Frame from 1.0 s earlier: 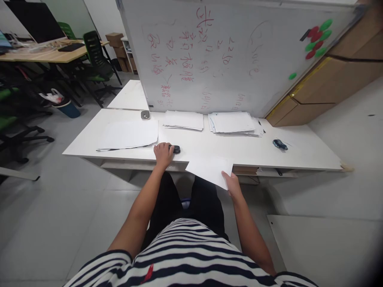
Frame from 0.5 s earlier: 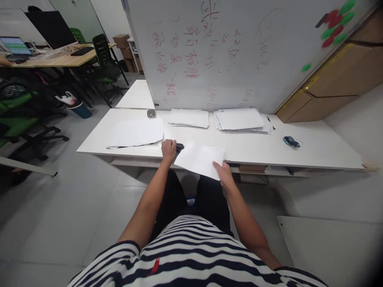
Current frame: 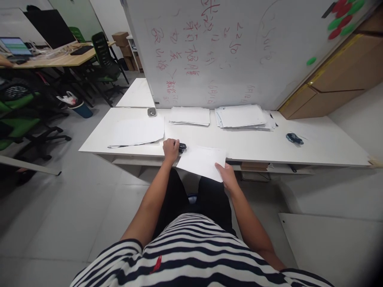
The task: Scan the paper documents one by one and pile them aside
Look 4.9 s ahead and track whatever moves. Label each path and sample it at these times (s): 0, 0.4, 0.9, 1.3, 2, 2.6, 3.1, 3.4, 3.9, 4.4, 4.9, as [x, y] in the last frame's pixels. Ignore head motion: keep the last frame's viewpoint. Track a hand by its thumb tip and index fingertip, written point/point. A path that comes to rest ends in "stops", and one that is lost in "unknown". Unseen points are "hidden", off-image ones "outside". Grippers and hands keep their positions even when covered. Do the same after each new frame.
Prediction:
white paper document: [203, 162] [196, 164] [197, 163] [206, 165] [223, 164] [193, 114] stops
right hand: [215, 163]/[214, 163] [207, 165]/[207, 164] [208, 164]/[207, 164] [219, 168]/[216, 168] [236, 171]/[234, 170] [204, 112]/[205, 111] [211, 113]/[208, 108] [208, 117]/[206, 112] [234, 130]/[234, 121] [234, 128]/[234, 123] [237, 128]/[234, 125]

